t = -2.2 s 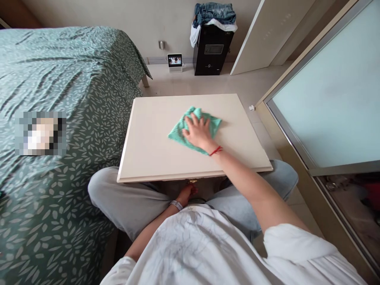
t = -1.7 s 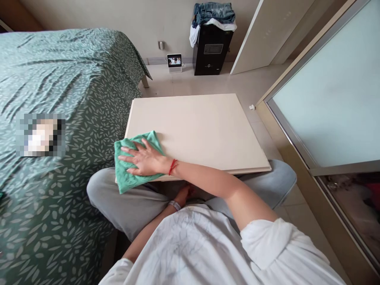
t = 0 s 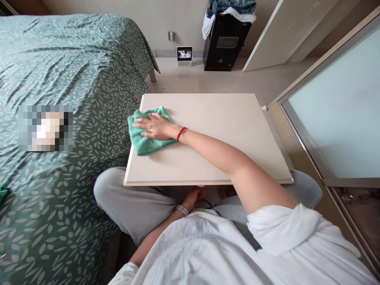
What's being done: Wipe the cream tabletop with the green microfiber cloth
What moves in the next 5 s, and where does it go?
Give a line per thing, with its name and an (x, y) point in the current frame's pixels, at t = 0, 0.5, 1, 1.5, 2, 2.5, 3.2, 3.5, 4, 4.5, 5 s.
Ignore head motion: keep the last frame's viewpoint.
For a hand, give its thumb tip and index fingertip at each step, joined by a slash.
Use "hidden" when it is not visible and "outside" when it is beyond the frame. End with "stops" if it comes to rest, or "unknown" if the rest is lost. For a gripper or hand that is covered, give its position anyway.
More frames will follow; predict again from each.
green microfiber cloth: (151, 131) (180, 108) (184, 168) (194, 105) (196, 128) (211, 160) (207, 114) (218, 161) (224, 119) (224, 115) (245, 166)
right hand: (143, 134)/(133, 126) (169, 111)/(168, 100) (185, 182)/(164, 177) (181, 109)/(178, 97) (185, 135)/(178, 120) (203, 168)/(191, 154) (196, 118)/(193, 105) (206, 168)/(197, 150) (212, 120)/(209, 110) (208, 113)/(212, 102) (227, 165)/(226, 143)

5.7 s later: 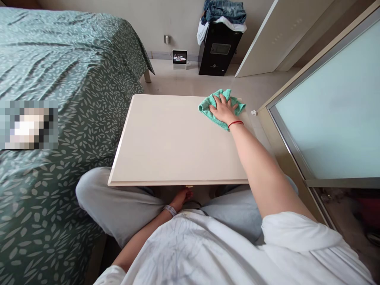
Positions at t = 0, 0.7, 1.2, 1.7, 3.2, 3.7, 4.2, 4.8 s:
green microfiber cloth: (221, 108) (240, 160) (234, 109) (241, 156) (219, 170) (208, 113) (207, 120) (199, 146)
right hand: (209, 106)/(212, 97) (225, 161)/(221, 145) (223, 102)/(227, 97) (228, 156)/(225, 138) (210, 181)/(198, 163) (196, 116)/(194, 104) (194, 124)/(192, 110) (187, 153)/(180, 137)

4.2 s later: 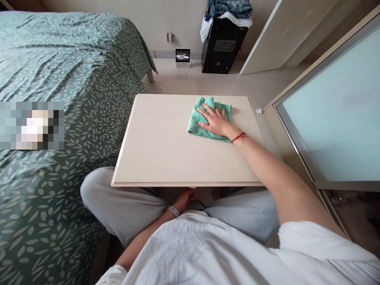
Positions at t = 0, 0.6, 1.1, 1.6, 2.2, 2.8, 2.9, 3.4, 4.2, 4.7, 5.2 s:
green microfiber cloth: (210, 120) (203, 146) (193, 104) (187, 169) (177, 105) (172, 156) (170, 169) (160, 117) (145, 168) (138, 136) (148, 107)
right hand: (197, 123)/(195, 109) (190, 153)/(183, 137) (181, 107)/(180, 95) (182, 186)/(167, 170) (165, 108)/(164, 97) (161, 167)/(151, 150) (161, 181)/(149, 164) (149, 122)/(146, 111) (143, 178)/(123, 172) (129, 140)/(118, 135) (138, 107)/(140, 97)

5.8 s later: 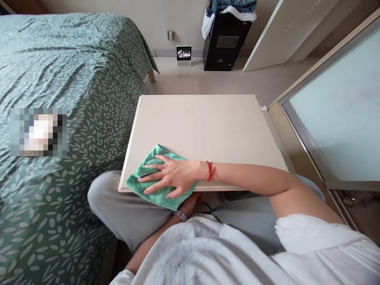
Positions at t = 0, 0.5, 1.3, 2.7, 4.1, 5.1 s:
green microfiber cloth: (163, 177) (175, 106) (183, 171) (200, 159) (213, 167) (211, 127)
right hand: (164, 192)/(145, 196) (162, 107)/(164, 96) (181, 187)/(162, 176) (193, 168)/(179, 155) (207, 175)/(192, 162) (200, 134)/(195, 119)

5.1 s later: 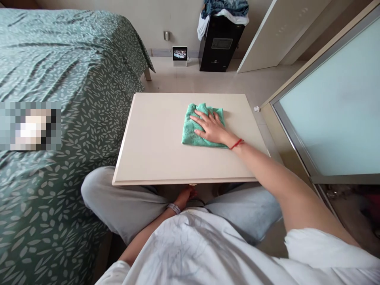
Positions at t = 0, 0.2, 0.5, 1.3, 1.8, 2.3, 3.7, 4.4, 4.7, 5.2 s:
green microfiber cloth: (204, 125) (213, 154) (216, 164) (207, 108) (222, 162) (215, 117) (225, 133) (221, 117) (234, 155) (231, 125)
right hand: (193, 131)/(189, 117) (201, 160)/(192, 144) (206, 168)/(195, 153) (196, 110)/(195, 99) (211, 166)/(201, 151) (204, 120)/(201, 109) (212, 134)/(208, 121) (209, 117)/(208, 106) (224, 156)/(218, 141) (219, 124)/(217, 113)

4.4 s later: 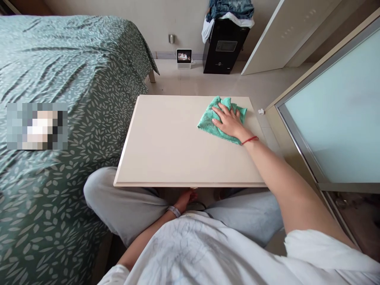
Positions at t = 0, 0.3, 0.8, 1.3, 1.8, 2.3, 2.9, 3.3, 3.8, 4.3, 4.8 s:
green microfiber cloth: (223, 120) (237, 159) (233, 128) (232, 108) (246, 162) (245, 135) (239, 108) (253, 155) (255, 161) (239, 108) (244, 134)
right hand: (212, 119)/(211, 109) (226, 159)/(220, 144) (221, 127)/(220, 116) (221, 107)/(221, 99) (235, 160)/(229, 143) (233, 132)/(231, 121) (230, 103)/(233, 97) (245, 150)/(247, 134) (241, 152)/(248, 139) (230, 103)/(233, 96) (231, 133)/(231, 119)

